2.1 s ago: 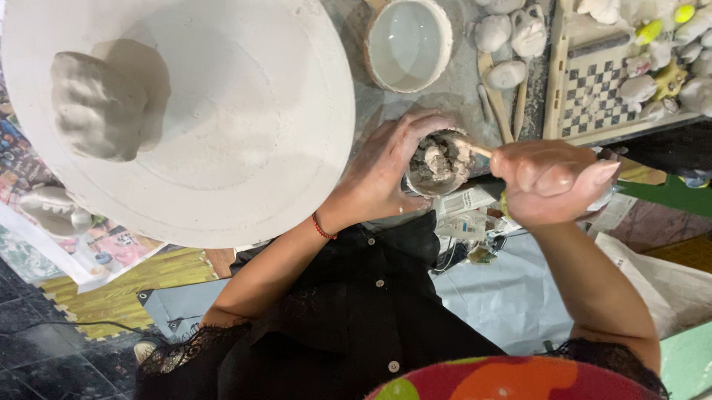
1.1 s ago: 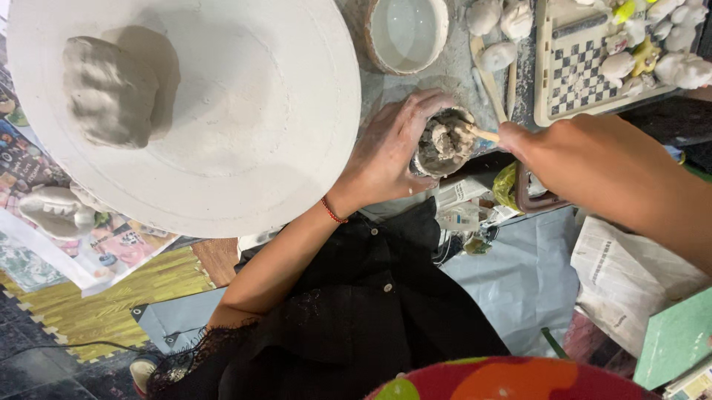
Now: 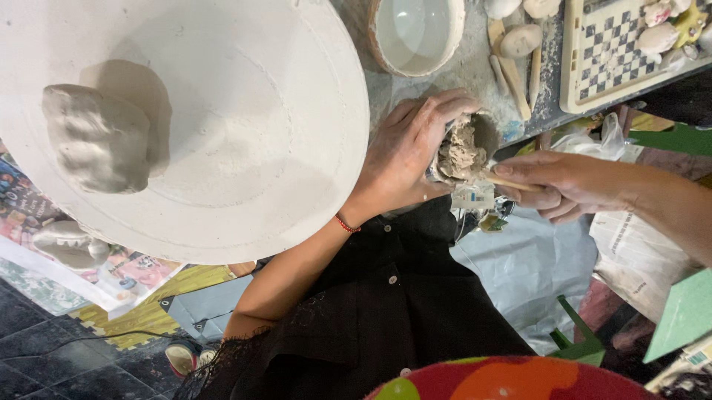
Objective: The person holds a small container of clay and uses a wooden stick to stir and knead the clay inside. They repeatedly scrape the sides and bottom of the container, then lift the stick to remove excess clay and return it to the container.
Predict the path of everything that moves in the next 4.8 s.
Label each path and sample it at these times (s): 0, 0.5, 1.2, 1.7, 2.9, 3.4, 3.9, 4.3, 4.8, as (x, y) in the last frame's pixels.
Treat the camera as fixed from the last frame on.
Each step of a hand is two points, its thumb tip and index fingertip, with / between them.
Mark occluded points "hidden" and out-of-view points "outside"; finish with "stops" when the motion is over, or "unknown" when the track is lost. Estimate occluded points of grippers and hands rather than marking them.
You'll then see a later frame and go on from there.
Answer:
wooden stirring stick: (501, 181) (489, 167) (490, 162) (489, 149) (481, 151) (481, 160) (490, 136) (495, 147) (456, 146)
right hand: (501, 173)/(495, 194) (499, 170)/(517, 173) (501, 166)/(500, 165) (512, 147)/(528, 139) (495, 174)/(516, 168) (585, 177)/(559, 208) (581, 168)/(541, 192) (572, 196)/(545, 207) (508, 169)/(494, 184)

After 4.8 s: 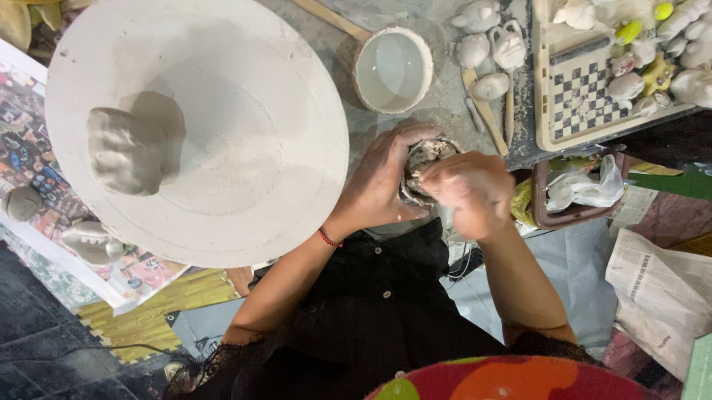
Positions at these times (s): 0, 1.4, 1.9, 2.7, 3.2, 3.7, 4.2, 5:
wooden stirring stick: (424, 172) (456, 188) (481, 196) (465, 192) (462, 181) (473, 200) (452, 192) (454, 195)
left hand: (429, 212)/(433, 130) (433, 207)/(422, 138) (433, 210)/(421, 140) (445, 202)/(426, 137) (440, 206)/(426, 138) stops
right hand: (465, 193)/(459, 207) (551, 223)/(513, 223) (601, 251)/(553, 240) (560, 235)/(532, 223) (504, 190)/(496, 214) (586, 260)/(526, 261) (556, 231)/(499, 241) (547, 266)/(488, 249)

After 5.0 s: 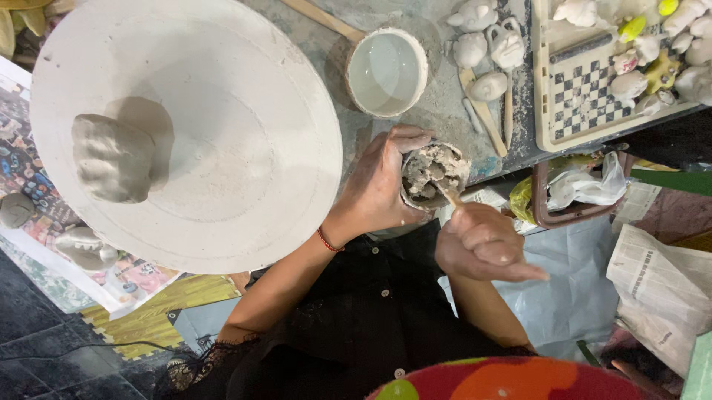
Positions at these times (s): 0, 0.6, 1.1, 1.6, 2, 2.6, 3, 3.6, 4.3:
wooden stirring stick: (452, 197) (452, 196) (431, 191) (452, 184) (445, 189) (463, 197) (460, 195) (486, 177) (476, 193)
right hand: (546, 271)/(486, 252) (551, 293)/(499, 271) (471, 230)/(461, 241) (481, 245)/(470, 238) (446, 259)/(461, 257) (495, 287)/(466, 263) (470, 230)/(468, 213) (522, 192)/(499, 178) (500, 206)/(485, 196)

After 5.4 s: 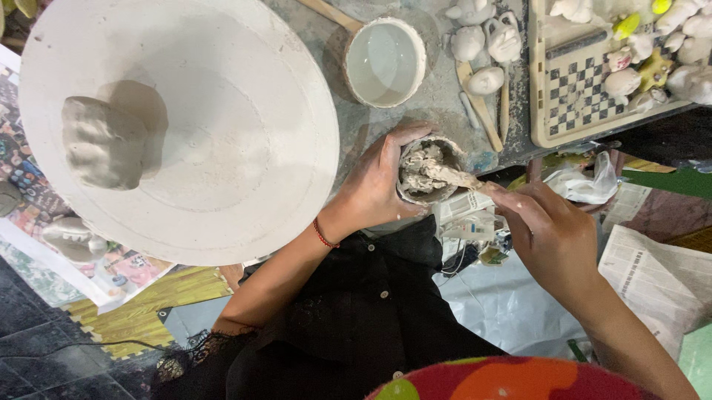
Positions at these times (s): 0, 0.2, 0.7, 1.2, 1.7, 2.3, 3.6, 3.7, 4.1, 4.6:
wooden stirring stick: (476, 186) (488, 202) (458, 198) (473, 200) (472, 194) (457, 180) (435, 185) (435, 179) (444, 190) (439, 197)
left hand: (431, 208)/(423, 130) (429, 206)/(421, 130) (438, 202)/(397, 129) (437, 209)/(427, 130) (437, 211)/(430, 132) (438, 211)/(429, 133) stops
right hand: (503, 203)/(493, 188) (509, 228)/(503, 206) (465, 212)/(443, 185) (487, 203)/(487, 211) (481, 203)/(492, 207) (504, 232)/(482, 236) (503, 205)/(480, 234) (516, 200)/(490, 230) (575, 245)/(512, 258) (533, 244)/(483, 254)

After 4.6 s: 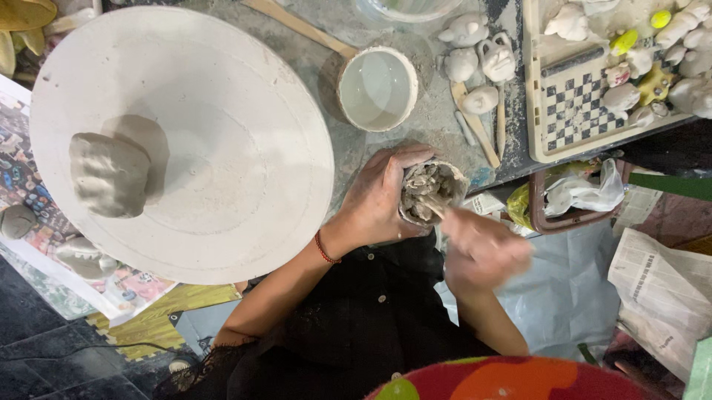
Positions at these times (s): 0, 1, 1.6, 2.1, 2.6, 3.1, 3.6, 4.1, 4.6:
wooden stirring stick: (435, 208) (441, 196) (446, 197) (465, 205) (470, 198) (514, 219) (478, 211) (482, 225) (480, 206)
right hand: (525, 255)/(479, 263) (483, 254)/(468, 248) (503, 245)/(467, 246) (492, 219)/(482, 217) (483, 216)/(494, 211) (556, 240)/(550, 240) (513, 233)/(510, 215) (514, 246)/(513, 229) (519, 204)/(513, 196)

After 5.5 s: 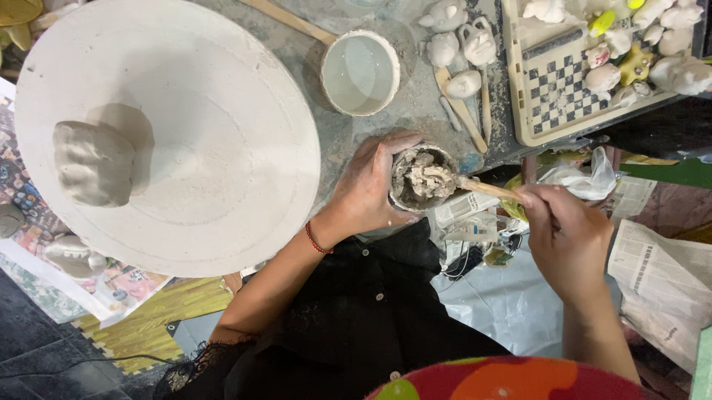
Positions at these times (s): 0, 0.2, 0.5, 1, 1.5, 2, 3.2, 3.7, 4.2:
wooden stirring stick: (485, 188) (496, 197) (463, 195) (453, 193) (463, 203) (472, 203) (498, 207) (459, 194) (469, 197)
right hand: (529, 193)/(529, 192) (539, 217)/(533, 205) (481, 214)/(480, 203) (461, 205)/(466, 199) (469, 208)/(479, 208) (485, 216)/(501, 217) (521, 226)/(527, 222) (475, 201)/(470, 211) (490, 208)/(490, 203)

